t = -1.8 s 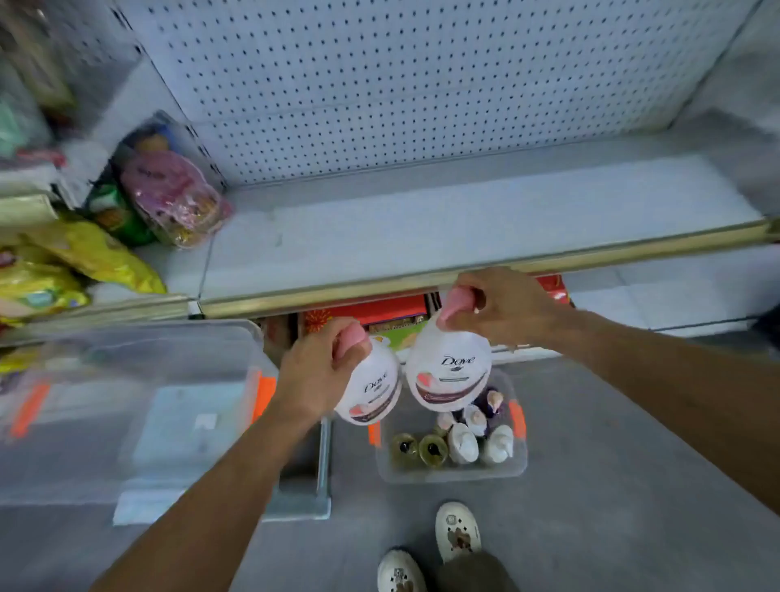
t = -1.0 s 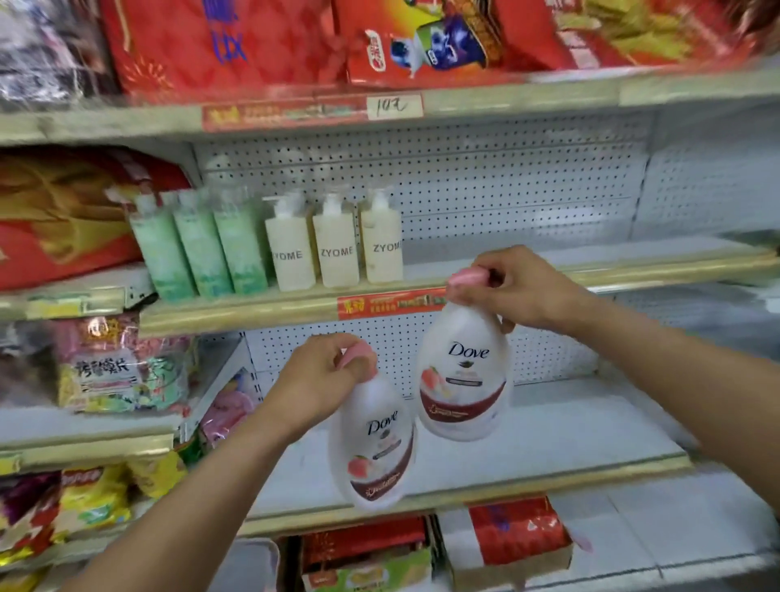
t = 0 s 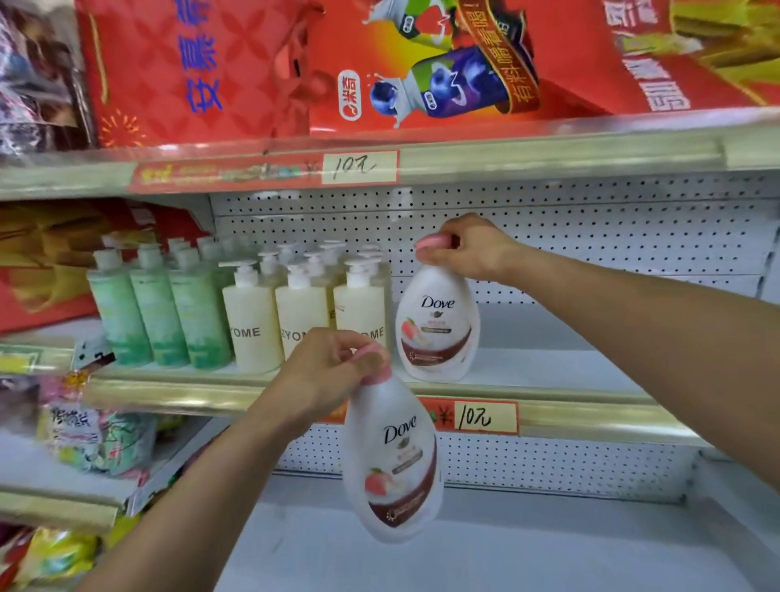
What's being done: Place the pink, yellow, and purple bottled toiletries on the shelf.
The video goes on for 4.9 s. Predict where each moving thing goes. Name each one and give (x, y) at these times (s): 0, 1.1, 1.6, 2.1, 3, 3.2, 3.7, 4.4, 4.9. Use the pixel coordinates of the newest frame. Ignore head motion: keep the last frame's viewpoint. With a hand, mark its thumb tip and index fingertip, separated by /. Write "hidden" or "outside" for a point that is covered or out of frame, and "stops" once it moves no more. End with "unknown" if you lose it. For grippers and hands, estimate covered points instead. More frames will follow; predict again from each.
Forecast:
white Dove bottle with pink pump: (436, 320) (442, 295) (450, 285) stops
white Dove bottle with pink pump: (391, 452) (405, 437) (440, 406) (448, 310) (440, 313) stops
left hand: (384, 353)/(389, 358) (395, 336)/(403, 337) (438, 298)/(445, 296) (399, 343)/(389, 295) (435, 374)/(416, 321) (410, 395)/(398, 329) outside/(368, 539) outside outside
right hand: (416, 254)/(432, 256) (432, 320)/(464, 288) (439, 419)/(432, 365) (435, 321)/(456, 282) (445, 351)/(469, 307) (447, 361)/(458, 308) (432, 586)/(433, 542) outside outside

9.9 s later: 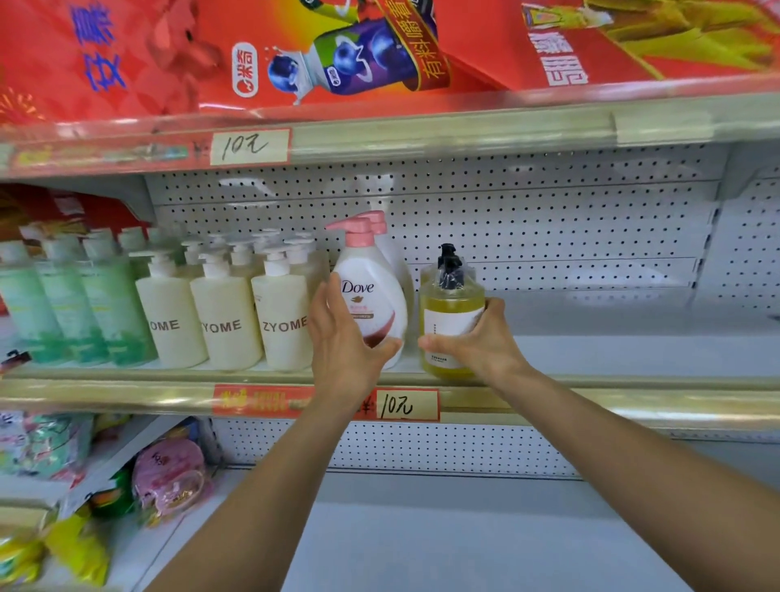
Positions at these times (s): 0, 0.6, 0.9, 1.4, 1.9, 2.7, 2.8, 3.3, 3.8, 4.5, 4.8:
tall pink pump bottle: hidden hidden hidden outside outside outside outside outside outside (423, 591) (566, 378)
tall pink pump bottle: hidden hidden hidden outside outside outside outside outside outside (347, 577) (439, 449)
left hand: (398, 338)/(332, 270) (395, 348)/(330, 281) (383, 368)/(342, 308) (321, 585)/(315, 532) outside outside outside outside outside (360, 436)/(383, 455) (425, 329)/(449, 346)
right hand: (420, 341)/(468, 305) (429, 355)/(468, 314) (439, 348)/(469, 291) (373, 577)/(378, 535) outside outside outside outside outside (435, 420)/(423, 449) (559, 257)/(543, 285)

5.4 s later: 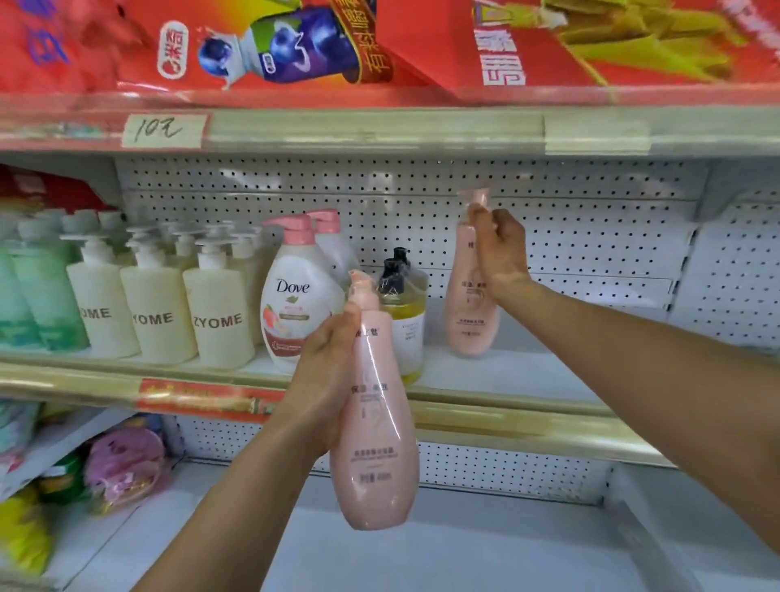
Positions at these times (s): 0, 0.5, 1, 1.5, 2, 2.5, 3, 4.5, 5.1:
tall pink pump bottle: (372, 415) (381, 413) (418, 389) (493, 288) (468, 303) (471, 301) (469, 290) stops
left hand: (357, 295)/(380, 323) (356, 297)/(380, 325) (385, 281)/(412, 296) (412, 352)/(366, 292) (414, 361)/(349, 292) (410, 376)/(355, 299) (320, 548)/(310, 485) outside outside
right hand: (475, 201)/(475, 224) (472, 217)/(470, 232) (417, 381)/(412, 398) (476, 328)/(488, 299) (453, 338)/(466, 308) (451, 352)/(485, 314) (387, 568)/(398, 511) outside outside

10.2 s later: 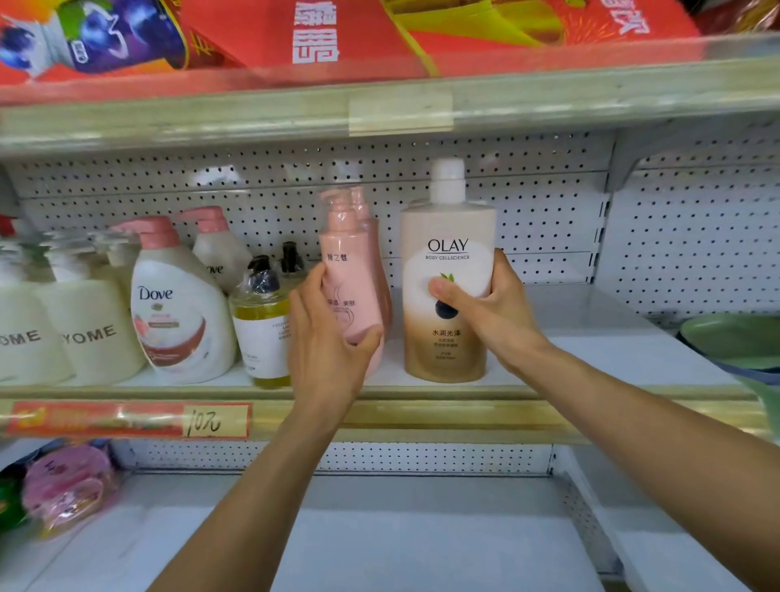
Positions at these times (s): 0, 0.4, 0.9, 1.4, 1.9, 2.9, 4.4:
left hand: (378, 329)/(323, 265) (355, 336)/(322, 275) outside/(196, 574) outside outside outside (256, 500)/(311, 486)
right hand: (434, 284)/(458, 263) (440, 306)/(472, 239) outside/(274, 582) outside outside outside (460, 447)/(460, 450)

